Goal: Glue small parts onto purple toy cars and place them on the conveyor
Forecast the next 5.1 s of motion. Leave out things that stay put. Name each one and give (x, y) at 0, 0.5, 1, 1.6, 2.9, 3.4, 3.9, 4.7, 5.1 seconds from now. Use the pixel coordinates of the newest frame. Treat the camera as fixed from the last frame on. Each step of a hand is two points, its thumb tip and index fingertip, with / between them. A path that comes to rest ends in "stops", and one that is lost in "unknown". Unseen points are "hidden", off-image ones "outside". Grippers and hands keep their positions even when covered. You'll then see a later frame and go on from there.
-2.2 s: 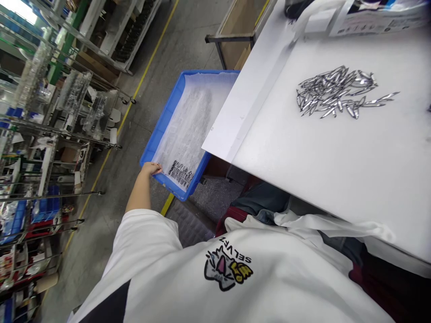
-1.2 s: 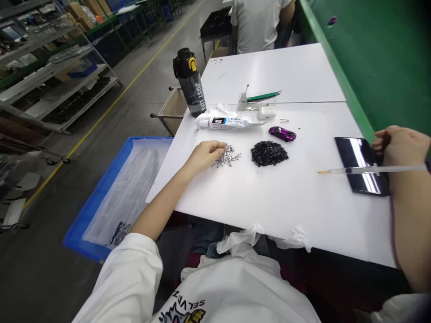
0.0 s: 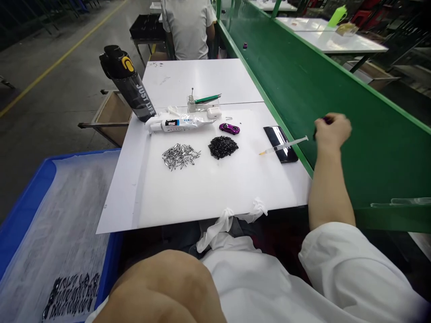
purple toy car: (327, 120) (212, 183) (228, 192) (228, 190) (225, 184) stops
glue syringe: (285, 145) (285, 145) (285, 145) (271, 156) (264, 174) (269, 161) (273, 151) (276, 184) (277, 185)
right hand: (321, 121)/(328, 117) (232, 187)/(212, 186) (299, 152)/(315, 133) (270, 144)/(269, 146) (269, 169)/(262, 182) unknown

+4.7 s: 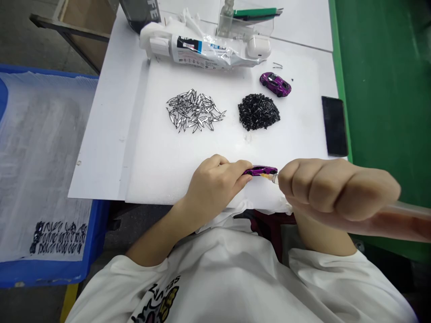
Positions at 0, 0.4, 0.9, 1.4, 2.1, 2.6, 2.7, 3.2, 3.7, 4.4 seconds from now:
glue syringe: (357, 197) (355, 198) hidden hidden (361, 129) stops
right hand: (424, 206)/(356, 212) outside/(349, 215) unknown

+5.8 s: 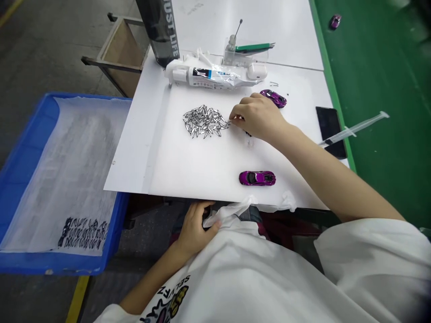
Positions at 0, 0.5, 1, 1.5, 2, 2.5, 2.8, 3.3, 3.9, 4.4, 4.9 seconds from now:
white wiping cloth: (227, 214) (227, 221) (246, 220) (247, 218) (235, 213) (238, 206) stops
small black-rimmed clear window part: (228, 123) hidden hidden hidden (304, 195) (268, 168) (266, 164) (269, 165) (265, 165) hidden hidden
left hand: (218, 219)/(216, 206) (221, 209)/(226, 231) (263, 237)/(251, 234) (264, 236)/(250, 228) (232, 221)/(235, 211) (245, 179)/(251, 165) (252, 168)/(259, 160) (258, 165)/(261, 165) (250, 170)/(256, 170) (250, 178)/(256, 171) (246, 181)/(254, 168)
right hand: (235, 118)/(232, 121) (273, 187)/(270, 191) (263, 221)/(262, 223) (260, 222)/(259, 224) (311, 197)/(315, 199) (276, 167)/(275, 168) (274, 164)/(273, 165) (276, 166)/(273, 164) (283, 164)/(276, 162) (279, 171)/(273, 164) (276, 169)/(270, 167)

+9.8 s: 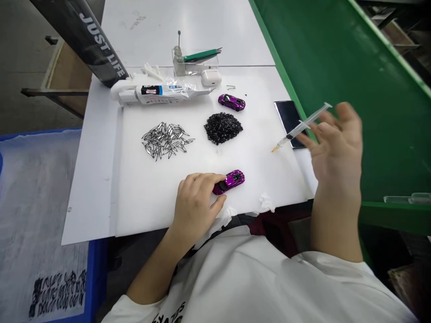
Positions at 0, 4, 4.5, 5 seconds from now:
purple toy car: (229, 182) (242, 183) stops

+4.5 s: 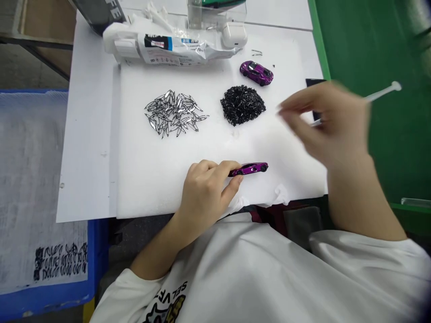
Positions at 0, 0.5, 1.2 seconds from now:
right hand: (284, 108)/(273, 110) (240, 120)/(239, 125) (251, 171)/(249, 174)

